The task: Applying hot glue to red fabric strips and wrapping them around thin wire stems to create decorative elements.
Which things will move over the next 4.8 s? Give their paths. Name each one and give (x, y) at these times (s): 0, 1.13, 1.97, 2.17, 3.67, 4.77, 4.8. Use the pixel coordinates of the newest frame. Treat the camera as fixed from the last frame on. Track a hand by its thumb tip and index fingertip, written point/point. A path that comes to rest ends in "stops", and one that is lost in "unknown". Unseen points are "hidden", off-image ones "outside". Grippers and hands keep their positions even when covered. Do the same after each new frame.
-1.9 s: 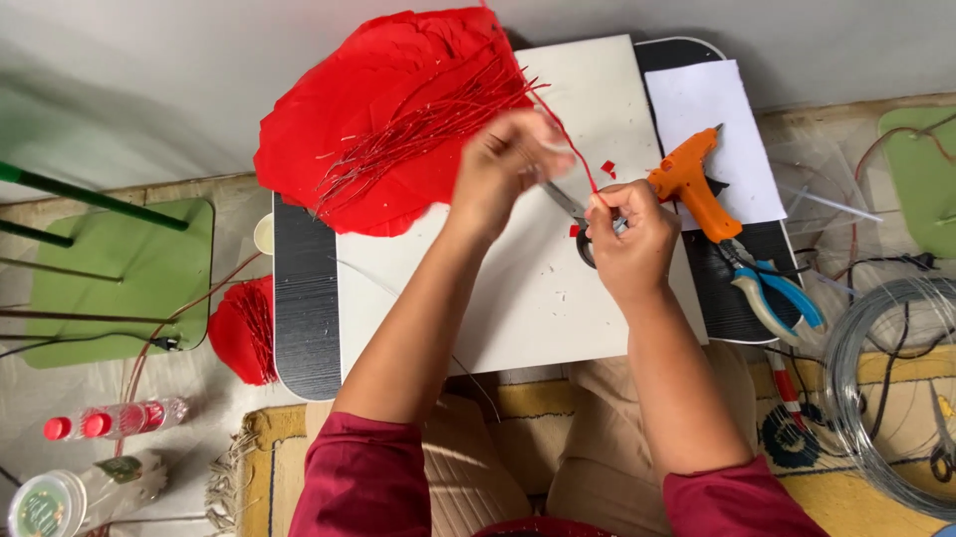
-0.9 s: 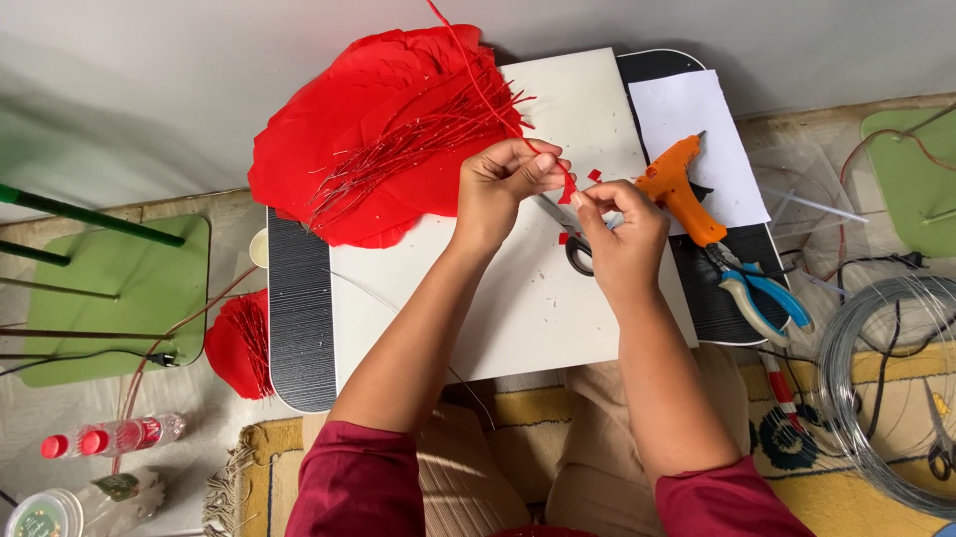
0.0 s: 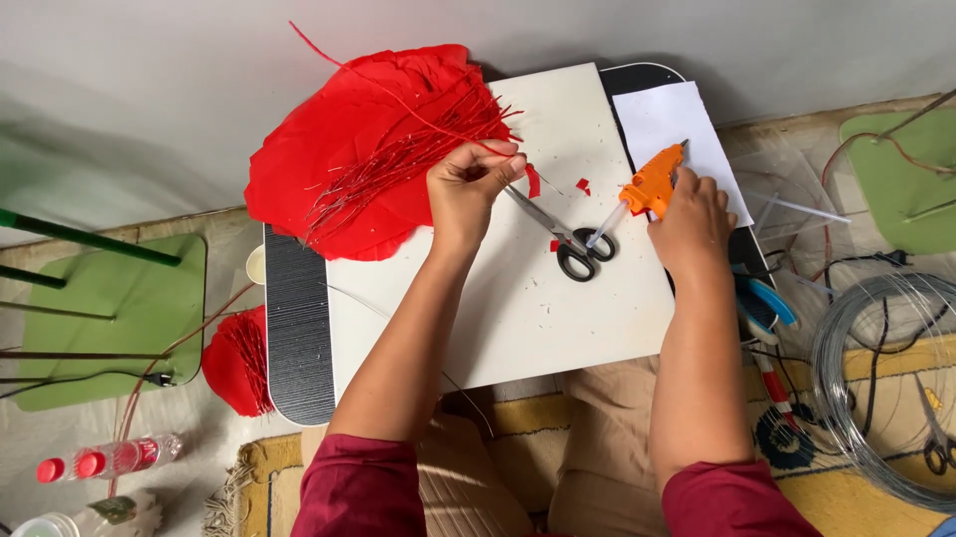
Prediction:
red fabric-wrapped wire stem: (418, 116) (386, 137) (382, 155) stops
orange hot glue gun: (656, 180) (605, 206) (601, 202) (602, 202) (604, 201) (589, 202) (589, 205)
left hand: (526, 160)/(512, 153) (509, 146)/(494, 153) stops
right hand: (660, 223)/(682, 173) (581, 227)/(592, 225) (573, 223)/(590, 224) (573, 225)/(591, 226) (576, 228)/(598, 224) (569, 226)/(591, 209) (566, 227)/(590, 212)

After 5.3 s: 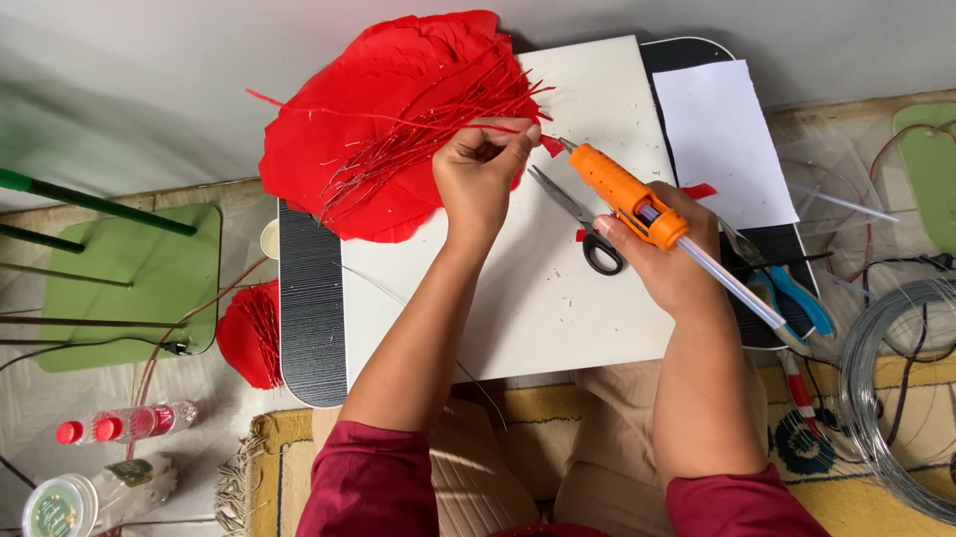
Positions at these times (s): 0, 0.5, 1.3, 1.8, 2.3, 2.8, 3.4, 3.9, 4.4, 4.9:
red fabric-wrapped wire stem: (406, 122) (412, 126) (412, 121) (439, 112) (480, 133) (480, 133) (475, 136) (527, 103) (513, 145) (536, 148)
orange hot glue gun: (627, 197) (627, 203) (741, 139) (699, 161) stops
left hand: (541, 131)/(525, 140) (538, 123)/(523, 131) (532, 124)/(515, 132) (553, 137)/(537, 141) (566, 152)/(558, 146) (572, 156)/(561, 151) (588, 175)/(588, 173) (570, 155)/(587, 141) (515, 149)/(533, 138) (519, 124)/(538, 111)
right hand: (599, 219)/(625, 202) (597, 227)/(624, 204) (721, 191)/(758, 162) (707, 183)/(734, 150) (589, 192)/(605, 196) (601, 182)/(611, 198) (617, 183)/(623, 193) (616, 188)/(624, 196) (596, 189)/(601, 202) (607, 192)/(618, 202)

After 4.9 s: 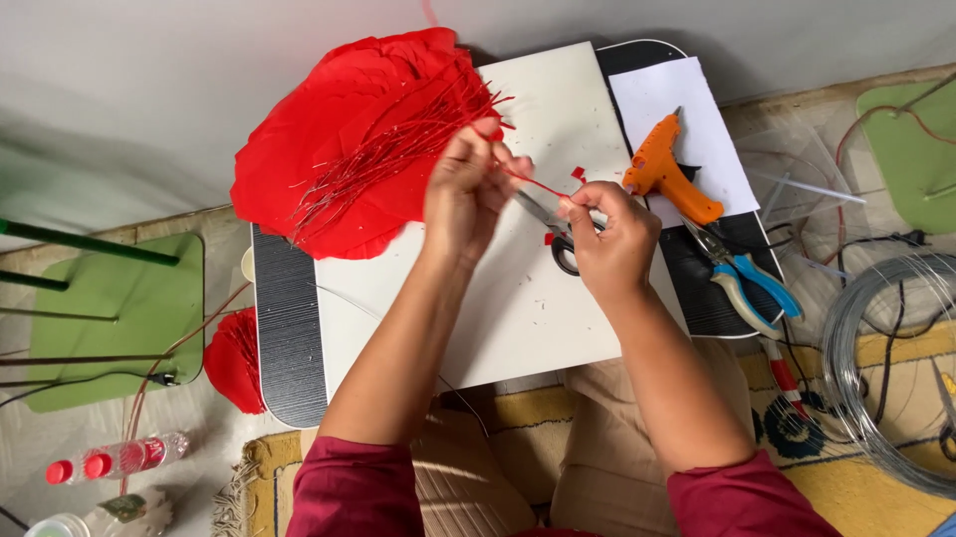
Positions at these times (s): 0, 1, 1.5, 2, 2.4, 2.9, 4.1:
red fabric-wrapped wire stem: (493, 157) (475, 145) (474, 139) (453, 150) (448, 171) (448, 163) (507, 270)
left hand: (474, 135)/(491, 121) (557, 178)/(555, 170) (555, 187)/(564, 178) (403, 116)/(429, 123) (409, 116)/(433, 122) (366, 120)/(386, 121) (573, 244)/(584, 219)
right hand: (566, 195)/(577, 204) (584, 186)/(583, 201) (580, 193)/(598, 201) (572, 198)/(572, 220) (585, 212)/(604, 217) (574, 212)/(586, 229) (607, 194)/(609, 228)

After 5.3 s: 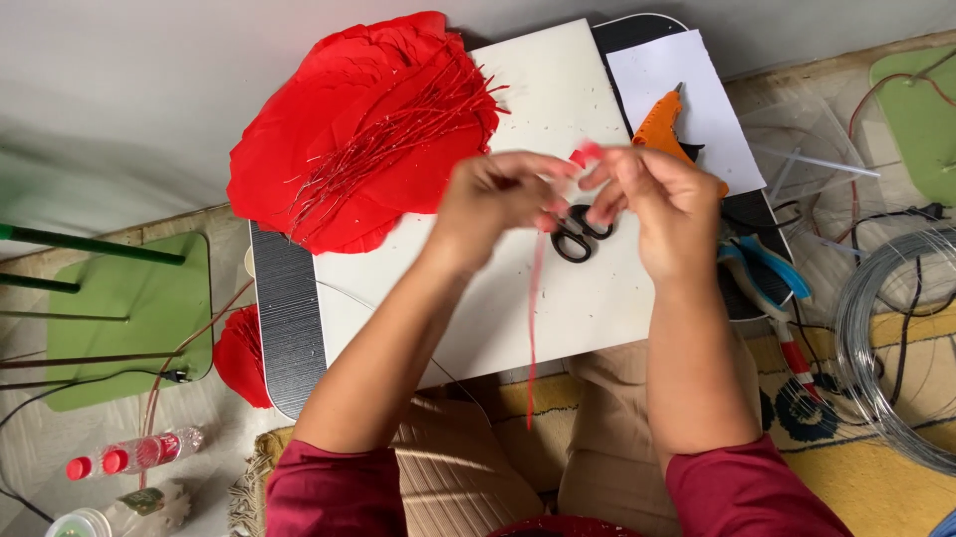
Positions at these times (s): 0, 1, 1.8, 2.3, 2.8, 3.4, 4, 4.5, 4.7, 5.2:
red fabric-wrapped wire stem: (535, 276) (479, 226) (517, 269) (517, 258) (502, 255) (501, 258) (496, 271) (496, 267) (494, 267) (501, 270)
black-handled scissors: (566, 224) (534, 200) (617, 144) (578, 156) (516, 196) (514, 194) (516, 194) (517, 184) stops
left hand: (547, 192)/(560, 169) (451, 129)/(450, 120) (539, 204)/(538, 187) (521, 185)/(518, 172) (499, 171)/(492, 163) (498, 174)/(492, 168) (499, 172)/(498, 167) (506, 182)/(506, 173) stops
right hand: (614, 166)/(602, 158) (561, 222)/(564, 188) (552, 178)/(591, 147) (541, 194)/(561, 168) (498, 251)/(511, 224) (489, 247)/(508, 230) (486, 249)/(504, 227) (473, 244)/(522, 203) (474, 243)/(521, 204) (475, 239)/(523, 211)

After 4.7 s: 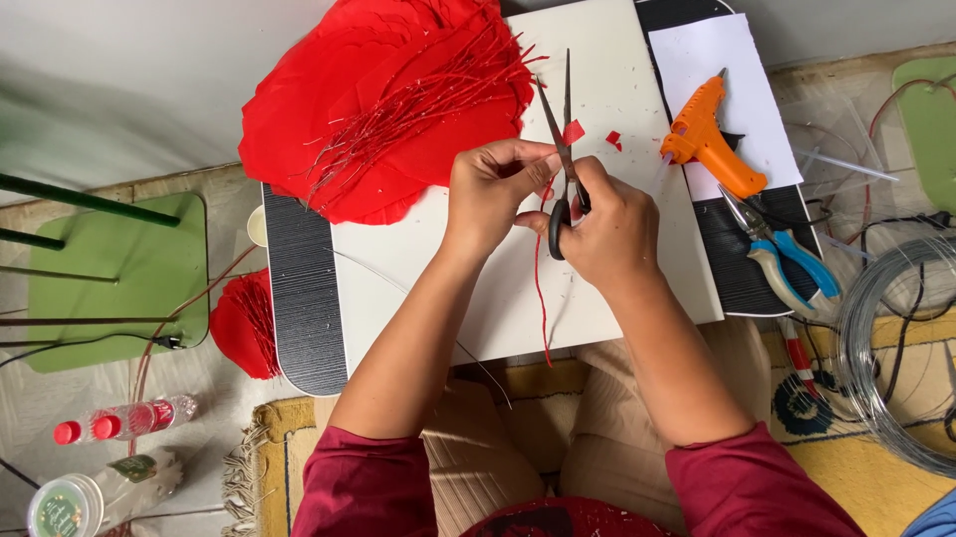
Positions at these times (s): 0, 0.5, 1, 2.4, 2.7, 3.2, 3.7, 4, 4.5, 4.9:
red fabric-wrapped wire stem: (538, 248) (545, 252) (533, 251) (508, 237) (500, 231) stops
orange hot glue gun: (699, 130) (699, 130) (699, 130) (700, 127) (717, 117) (649, 148) (627, 160) (626, 159) (632, 157) (640, 152)
black-handled scissors: (566, 161) (568, 162) (570, 159) (560, 205) stops
left hand: (561, 162)/(561, 152) (561, 161)/(561, 153) (561, 167)/(562, 155) (530, 140)/(532, 127) (520, 132)/(516, 113) (521, 130)/(507, 111) (518, 123)/(501, 115) (522, 125)/(506, 116) stops
right hand: (515, 222)/(567, 184) (517, 217)/(569, 192) (518, 218)/(573, 190) (708, 177)/(738, 123) (728, 167)/(755, 114) (630, 191)/(619, 189) (612, 202)/(600, 199) (611, 199)/(598, 193) (616, 197)/(603, 186) (624, 196)/(613, 183)

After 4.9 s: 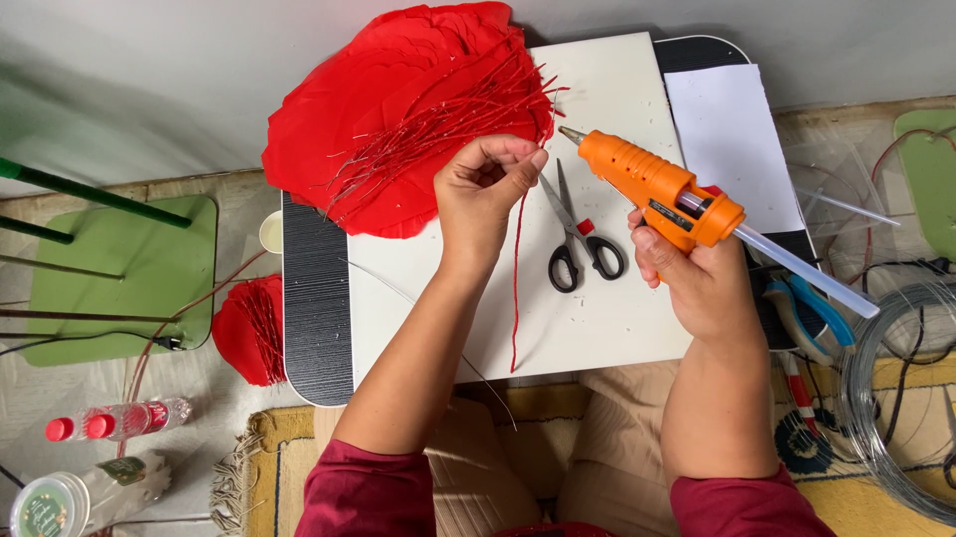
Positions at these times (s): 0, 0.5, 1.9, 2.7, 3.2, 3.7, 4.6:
red fabric-wrapped wire stem: (517, 254) (517, 253) (519, 252) (522, 256) (516, 257) (533, 264) (565, 290)
orange hot glue gun: (659, 188) (658, 193) (664, 189) (665, 201) (730, 156) (726, 177) (726, 177)
left hand: (547, 156)/(531, 147) (549, 157)/(533, 148) (548, 159)/(535, 150) (548, 157)/(535, 149) (542, 156)/(529, 148) (560, 180)/(565, 170) (599, 220)/(609, 221)
right hand: (641, 229)/(630, 215) (639, 231)/(627, 219) (641, 226)/(630, 220) (632, 233)/(627, 229) (711, 206)/(742, 178) (694, 197)/(684, 174) (628, 208)/(601, 199)

